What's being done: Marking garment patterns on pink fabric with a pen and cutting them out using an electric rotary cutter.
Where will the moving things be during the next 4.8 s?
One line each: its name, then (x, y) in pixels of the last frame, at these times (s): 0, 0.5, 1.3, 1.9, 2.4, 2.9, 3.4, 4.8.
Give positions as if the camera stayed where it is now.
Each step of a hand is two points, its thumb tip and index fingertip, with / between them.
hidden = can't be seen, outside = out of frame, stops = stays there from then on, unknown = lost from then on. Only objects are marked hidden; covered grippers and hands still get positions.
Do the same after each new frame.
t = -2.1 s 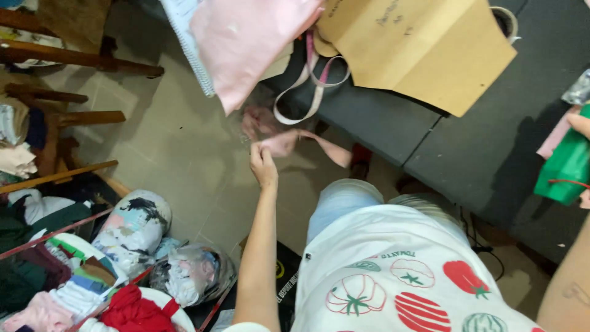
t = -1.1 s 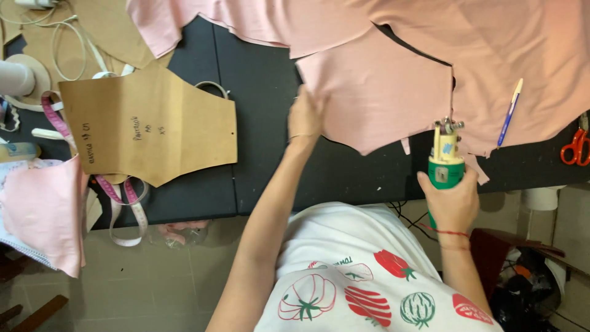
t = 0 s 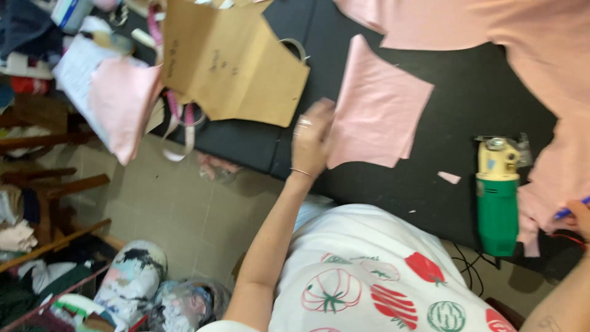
wide labeled cardboard pattern: (230, 65) (230, 62) outside outside hidden hidden hidden hidden
blue pen with white cap: (573, 208) (410, 171) outside outside outside (324, 245) (306, 214) (352, 221)
roll of masking tape: (292, 51) (292, 51) (292, 51) (292, 51) (292, 51) (297, 62) (276, 189) (300, 195)
left hand: (333, 131)/(334, 116) (232, 108)/(233, 104) outside outside (297, 248)/(306, 240) (287, 85)/(281, 82) (245, 196)/(242, 196) (276, 205)/(271, 203)
right hand: (568, 201)/(581, 205) (392, 163)/(393, 156) outside outside (346, 329)/(351, 327) (290, 199)/(302, 207) (263, 173)/(270, 195) (306, 173)/(309, 203)

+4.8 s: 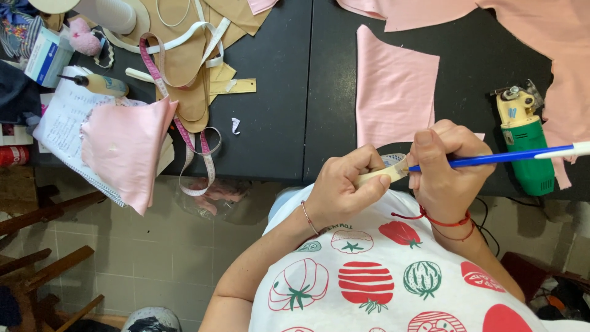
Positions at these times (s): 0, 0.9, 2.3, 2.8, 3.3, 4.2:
cut pink fabric piece: (395, 90) (395, 90) (226, 116) (17, 180) (89, 151) (117, 137)
blue pen with white cap: (502, 158) (409, 167) (189, 170) outside (175, 111) (341, 126)
roll of masking tape: (383, 172) hidden (288, 91) stops
left hand: (386, 179)/(372, 182) (358, 124)/(357, 122) (235, 135)/(231, 115) (42, 213)/(28, 217) (139, 173)/(116, 160) (313, 123)/(321, 107)
right hand: (425, 130)/(429, 163) (381, 130)/(381, 132) (235, 151)/(236, 114) (11, 134)/(15, 138) (208, 115)/(206, 113) (437, 132)/(459, 115)

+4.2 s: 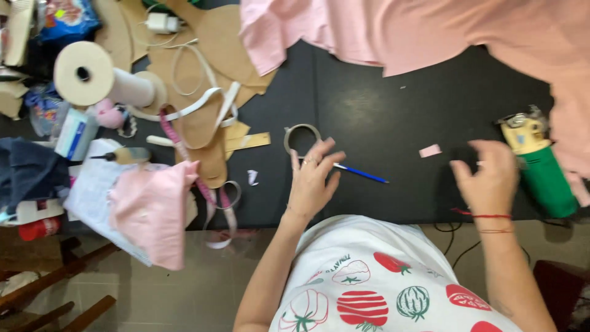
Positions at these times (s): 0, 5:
large pink fabric sheet: (452, 28) (455, 52)
left hand: (331, 171)/(338, 157) (314, 47)/(318, 39)
right hand: (451, 165)/(471, 148) (537, 39)/(534, 33)

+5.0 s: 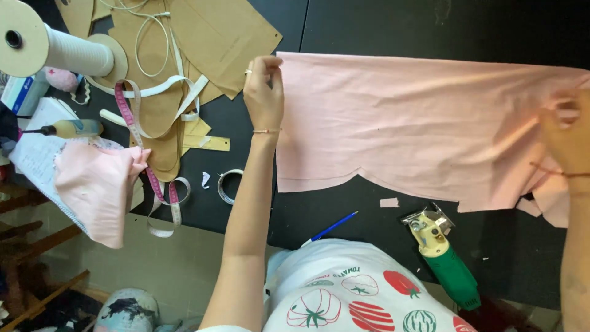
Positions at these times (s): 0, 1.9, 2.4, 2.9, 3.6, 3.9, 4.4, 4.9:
large pink fabric sheet: (424, 124) (408, 148) (417, 132) (405, 137) (396, 137) (398, 138) (414, 128) (406, 123)
left hand: (277, 71)/(280, 65) (280, 135)/(282, 141) (280, 154)/(289, 155) (290, 164)/(291, 166) (286, 185)/(289, 191) (279, 187)/(284, 195) (376, 113)/(373, 81) (249, 68)/(243, 39)
right hand: (526, 123)/(525, 115) (524, 159)/(529, 155) (548, 171)/(538, 158) (508, 180)/(498, 170) (485, 196)/(476, 191) (471, 202)/(461, 199) (377, 115)/(391, 86) (308, 176)/(296, 149)

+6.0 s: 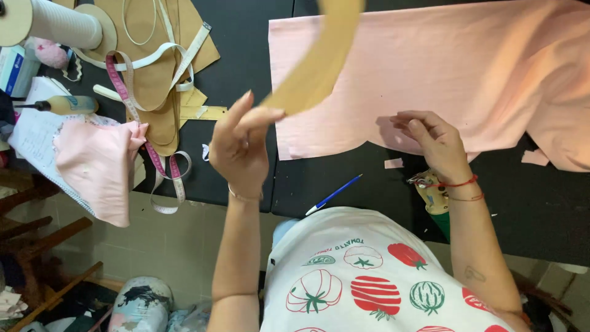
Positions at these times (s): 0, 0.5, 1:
paddle-shaped cardboard pattern: (323, 60) (366, 98) (363, 97)
left hand: (265, 112)/(241, 91) (303, 113)/(296, 106) (300, 112)/(306, 99)
right hand: (406, 125)/(398, 114) (410, 98)/(424, 90) (401, 100)/(410, 99)

